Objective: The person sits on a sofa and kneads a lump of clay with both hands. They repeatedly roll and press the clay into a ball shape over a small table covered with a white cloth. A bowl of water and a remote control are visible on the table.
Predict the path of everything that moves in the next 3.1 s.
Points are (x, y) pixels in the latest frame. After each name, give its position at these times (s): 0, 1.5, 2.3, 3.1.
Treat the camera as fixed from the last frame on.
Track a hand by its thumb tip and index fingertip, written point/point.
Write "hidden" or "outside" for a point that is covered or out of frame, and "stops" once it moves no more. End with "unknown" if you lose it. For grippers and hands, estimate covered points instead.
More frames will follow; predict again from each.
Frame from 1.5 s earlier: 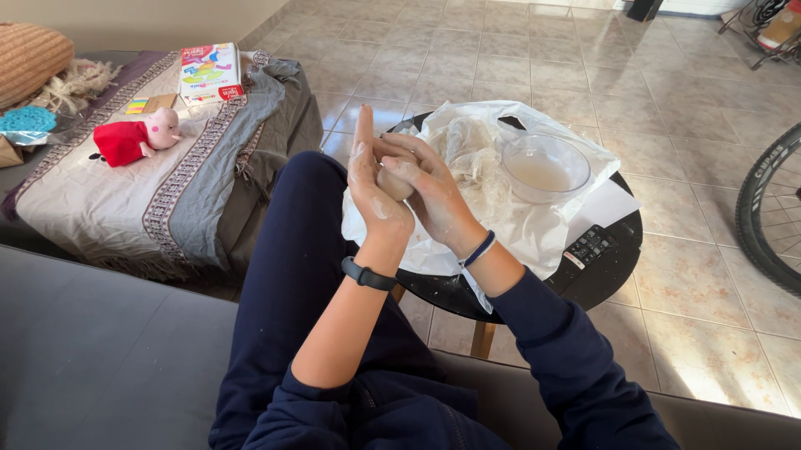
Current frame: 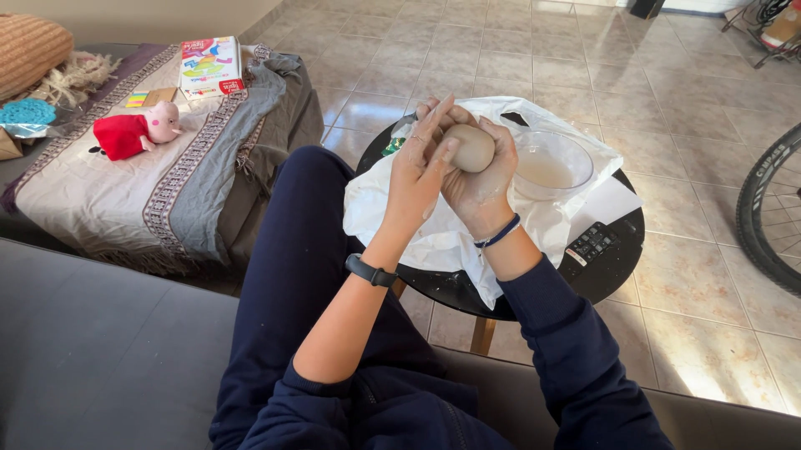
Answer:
grey clay ball: (469, 149) (415, 167) (415, 175) (410, 154)
left hand: (456, 144)/(450, 99) (403, 130)/(410, 116) (390, 144)/(380, 130) (358, 127)/(393, 116)
right hand: (488, 121)/(453, 109) (461, 124)/(442, 117) (403, 172)/(397, 152) (388, 172)/(386, 137)

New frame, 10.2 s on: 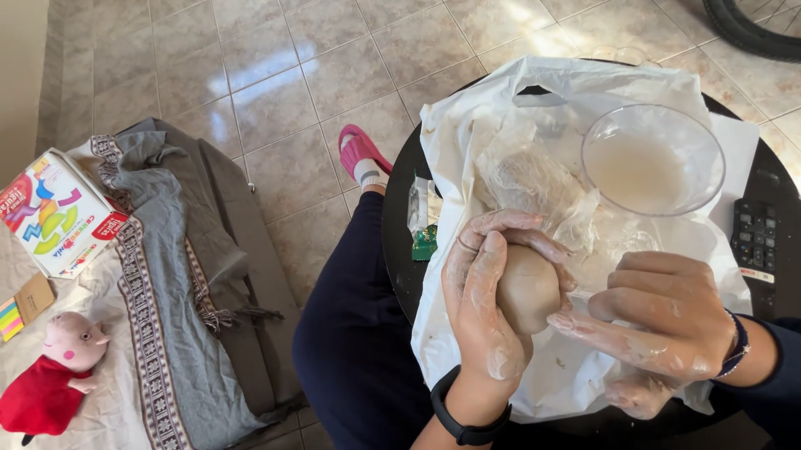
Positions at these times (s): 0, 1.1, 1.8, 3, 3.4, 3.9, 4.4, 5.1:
grey clay ball: (527, 289) (569, 297) (566, 295) (553, 296) (555, 296) (627, 312) (676, 306) (621, 288)
left hand: (490, 235)/(532, 224) (530, 234)/(558, 197) (527, 237)/(568, 214) (509, 253)/(560, 222) (510, 245)/(557, 214) (636, 302)/(552, 186) (548, 239)/(614, 184) (577, 244)/(576, 186)
right hand: (611, 381)/(562, 310) (776, 391)/(660, 297) (677, 386)/(609, 318) (628, 395)/(588, 287) (624, 422)/(575, 315) (591, 365)/(590, 276) (703, 349)/(705, 357) (730, 436)/(700, 336)

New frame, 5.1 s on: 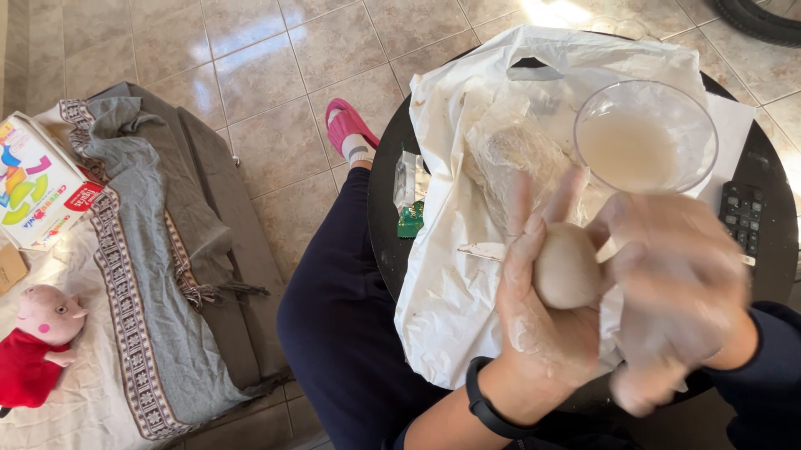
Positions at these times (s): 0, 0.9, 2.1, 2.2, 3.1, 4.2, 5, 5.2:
grey clay ball: (566, 266) (559, 300) (544, 251) (547, 244) (626, 275) (476, 317) (472, 351) (531, 337)
left hand: (528, 224)/(527, 170) (523, 218)/(539, 169) (476, 205)/(527, 153) (456, 219)/(482, 143) (510, 224)/(563, 154) (319, 333)/(328, 151) (291, 376)/(365, 122) (382, 406)/(446, 141)
right hand: (652, 395)/(632, 308) (559, 382)/(552, 276) (597, 312)/(555, 207) (541, 314)/(537, 200) (628, 301)/(605, 283) (621, 323)/(502, 143) (596, 358)/(510, 177) (677, 286)/(584, 89)

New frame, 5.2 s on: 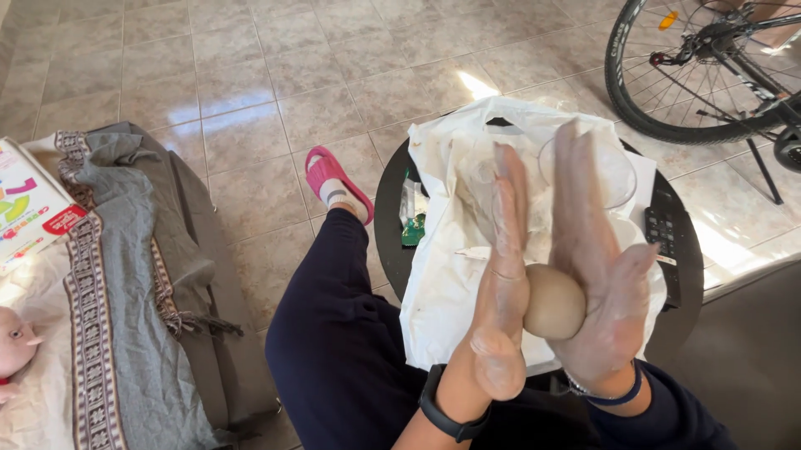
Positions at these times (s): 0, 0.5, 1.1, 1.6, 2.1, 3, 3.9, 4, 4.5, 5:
grey clay ball: (551, 302) (542, 299) (560, 363) (602, 330) (539, 338) (531, 332) (586, 323) (577, 318) (519, 338) (507, 348)
left hand: (461, 334)/(476, 169) (475, 298)/(493, 147) (489, 406)/(469, 237) (582, 382)/(537, 255) (548, 333)/(460, 240) (542, 339)/(490, 246) (490, 384)/(475, 310) (493, 385)/(475, 309) (519, 370)/(505, 308) (520, 376)/(508, 287)
right hand: (649, 243)/(566, 142) (659, 312)/(536, 193) (616, 346)/(533, 225) (746, 238)/(627, 145) (526, 371)/(509, 279) (546, 380)/(510, 315) (584, 353)/(554, 294) (578, 342)/(547, 287) (520, 369)/(513, 321) (535, 378)/(512, 346)

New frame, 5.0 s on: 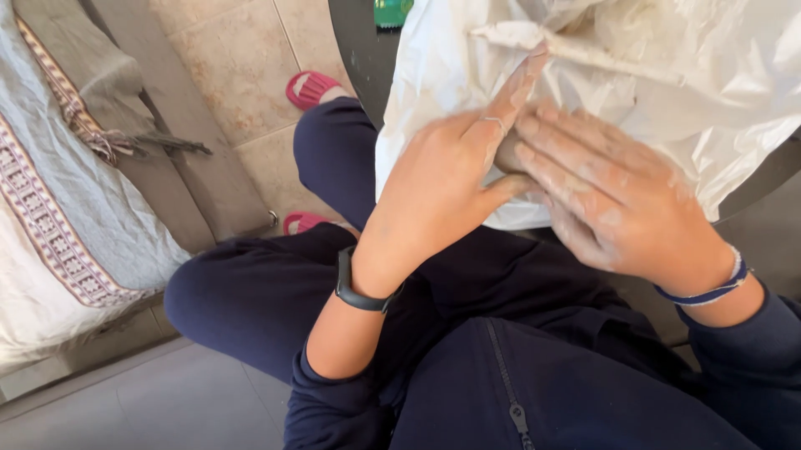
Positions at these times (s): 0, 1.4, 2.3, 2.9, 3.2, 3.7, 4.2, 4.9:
grey clay ball: (516, 150) (555, 134) (719, 19) (513, 203) (507, 218) (490, 173) (508, 167) (508, 190)
left hand: (527, 185)/(532, 51) (537, 181)/(566, 19) (562, 154)/(551, 16) (380, 91)/outside (384, 114)/(519, 35) (351, 78)/outside (364, 89)/outside (375, 85)/outside
right hand: (547, 188)/(522, 147) (543, 184)/(559, 101) outside (539, 150)/(528, 205) (523, 152)/(515, 224) (545, 99)/(478, 162) (537, 58)/(512, 149) (699, 93)/(501, 24)

